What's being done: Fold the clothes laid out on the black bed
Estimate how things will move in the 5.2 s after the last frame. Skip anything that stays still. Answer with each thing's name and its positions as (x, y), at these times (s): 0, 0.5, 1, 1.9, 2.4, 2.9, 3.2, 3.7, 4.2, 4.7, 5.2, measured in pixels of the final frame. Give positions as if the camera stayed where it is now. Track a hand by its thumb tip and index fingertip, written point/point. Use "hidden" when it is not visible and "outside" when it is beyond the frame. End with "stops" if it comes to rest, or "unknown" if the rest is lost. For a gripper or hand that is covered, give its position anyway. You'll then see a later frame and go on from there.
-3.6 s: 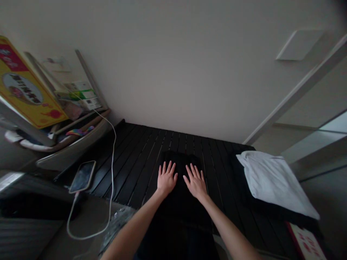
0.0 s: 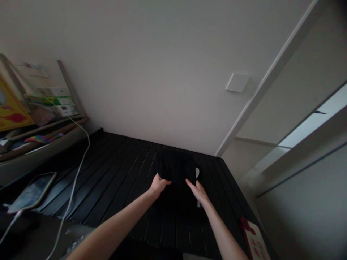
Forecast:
stack of folded, mostly black clothes: (178, 185) (113, 159) (85, 152) (89, 163) stops
small gray buttoned T-shirt: hidden hidden (60, 150) (68, 149) (69, 149) (108, 153) (137, 178) (137, 188) (149, 201) (154, 225) (158, 220)
right hand: (189, 180)/(192, 180) (172, 192)/(179, 185) (171, 195)/(179, 186) (171, 195)/(179, 186) (171, 194)/(179, 186) (172, 194)/(181, 185) (173, 193)/(181, 185) (174, 191)/(181, 184) (164, 203)/(168, 214) (157, 213)/(155, 213) (188, 205)/(180, 196)

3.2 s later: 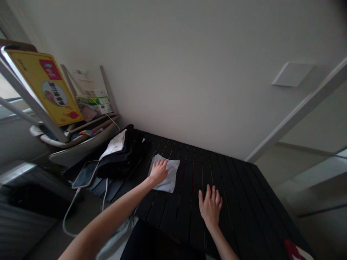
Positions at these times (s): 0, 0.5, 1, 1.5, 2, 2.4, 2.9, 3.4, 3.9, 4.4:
small gray buttoned T-shirt: (165, 173) (168, 183) (179, 198) (194, 224) (197, 221) (211, 218) (197, 197) (194, 197) (190, 197) (190, 193)
left hand: (168, 171)/(168, 164) (172, 183)/(175, 184) (196, 246)/(197, 245) (197, 209)/(196, 195) (187, 200)/(181, 193) (161, 190)/(162, 190) (168, 153)/(170, 148) (180, 180)/(182, 174) (166, 177)/(169, 173) (171, 165)/(170, 159)
right hand: (201, 193)/(209, 186) (202, 192)/(209, 186) (195, 203)/(197, 214) (196, 214)/(192, 212) (231, 213)/(218, 200) (247, 225)/(242, 219) (228, 171)/(228, 164) (207, 188)/(207, 182) (221, 182)/(222, 177) (192, 185)/(194, 174)

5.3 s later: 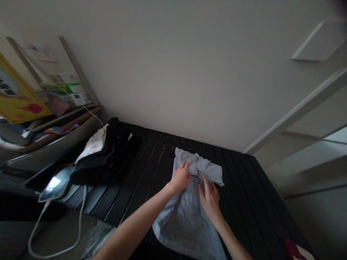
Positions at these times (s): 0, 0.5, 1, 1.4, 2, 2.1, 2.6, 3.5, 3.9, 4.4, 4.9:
small gray buttoned T-shirt: (192, 201) (193, 203) (195, 204) (196, 203) (189, 200) (188, 201) (186, 199) (180, 216) (180, 200) (179, 196) (203, 196)
left hand: (190, 176)/(191, 165) (170, 223)/(171, 217) (180, 219)/(188, 209) (189, 229)/(187, 201) (182, 227)/(184, 202) (181, 226)/(183, 202) (182, 225)/(184, 202) (174, 215)/(174, 216) (176, 185)/(178, 171) (173, 199)/(172, 186) (204, 206)/(205, 192)
right hand: (199, 187)/(203, 177) (189, 175)/(191, 167) (203, 176)/(205, 169) (213, 178)/(214, 172) (181, 169)/(186, 159) (179, 172)/(182, 160) (191, 223)/(191, 205) (194, 226)/(193, 219) (185, 191)/(185, 177) (184, 200)/(189, 189) (211, 203)/(206, 191)

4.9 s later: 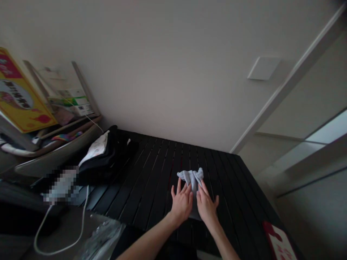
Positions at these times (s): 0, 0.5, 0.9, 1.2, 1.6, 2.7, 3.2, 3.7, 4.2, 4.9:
small gray buttoned T-shirt: (193, 189) (247, 188) stops
white patterned baby T-shirt: (97, 147) (97, 147) (97, 147) (97, 147) (95, 149) (170, 163) (165, 183) (168, 188) (165, 201) (182, 203)
left hand: (193, 194)/(194, 184) (239, 207)/(237, 184) (186, 196)/(189, 181) (131, 162)/(130, 153) (106, 156)/(103, 155) (143, 144)/(148, 133) (153, 183)/(157, 171) (157, 171)/(159, 171) (153, 182)/(153, 179) (149, 164)/(148, 164)
right hand: (199, 193)/(196, 184) (241, 186)/(244, 179) (230, 193)/(237, 186) (210, 198)/(214, 187) (205, 197)/(209, 188) (206, 198)/(211, 188) (208, 197)/(212, 188) (201, 198)/(204, 189) (190, 186)/(188, 185) (211, 169)/(211, 168)

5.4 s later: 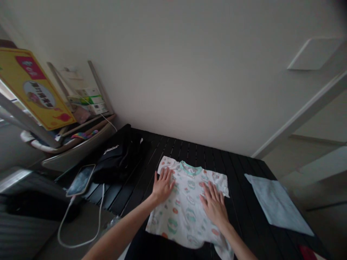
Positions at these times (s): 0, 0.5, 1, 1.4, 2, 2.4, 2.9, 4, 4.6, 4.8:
white patterned baby T-shirt: (189, 204) (188, 190) (190, 195) (190, 196) (200, 198) (198, 195) (199, 199) (183, 196) stops
left hand: (175, 183)/(173, 171) (170, 168)/(168, 159) (167, 173)/(166, 165) (166, 174)/(166, 166) (192, 181)/(193, 172) (192, 183)/(191, 171) (191, 182)/(188, 168) (163, 190)/(164, 177) (92, 180)/(75, 181) (96, 178)/(79, 178)
right hand: (202, 196)/(203, 184) (202, 182)/(205, 172) (167, 222)/(166, 198) (151, 254)/(157, 211) (177, 238)/(185, 214) (206, 197)/(212, 188) (205, 179)/(210, 172) (192, 226)/(192, 226) (183, 224)/(184, 214) (183, 223)/(184, 213)

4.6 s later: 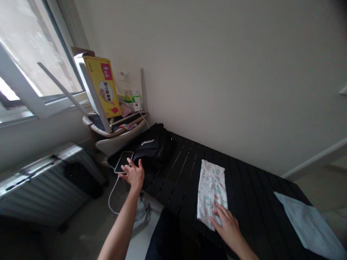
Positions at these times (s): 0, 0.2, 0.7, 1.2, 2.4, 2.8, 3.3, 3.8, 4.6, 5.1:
white patterned baby T-shirt: (212, 193) (212, 193) (212, 193) (213, 193) (211, 195) (214, 196) (234, 200) (328, 217) (327, 226) (327, 226)
left hand: (140, 161)/(127, 159) (142, 160)/(130, 157) (188, 178)/(182, 165) (198, 231)/(205, 215) (214, 192)/(213, 179) (205, 188)/(207, 180) (234, 206)/(234, 198) (328, 231)/(323, 215) (181, 151)/(179, 144) (163, 145)/(161, 145)
right hand: (213, 217)/(212, 209) (213, 216)/(212, 209) (214, 223)/(212, 215) (219, 239)/(213, 215) (215, 192)/(216, 183) (219, 201)/(226, 194) (247, 209)/(241, 199) (342, 220)/outside (242, 209)/(250, 200) (241, 209)/(250, 200)

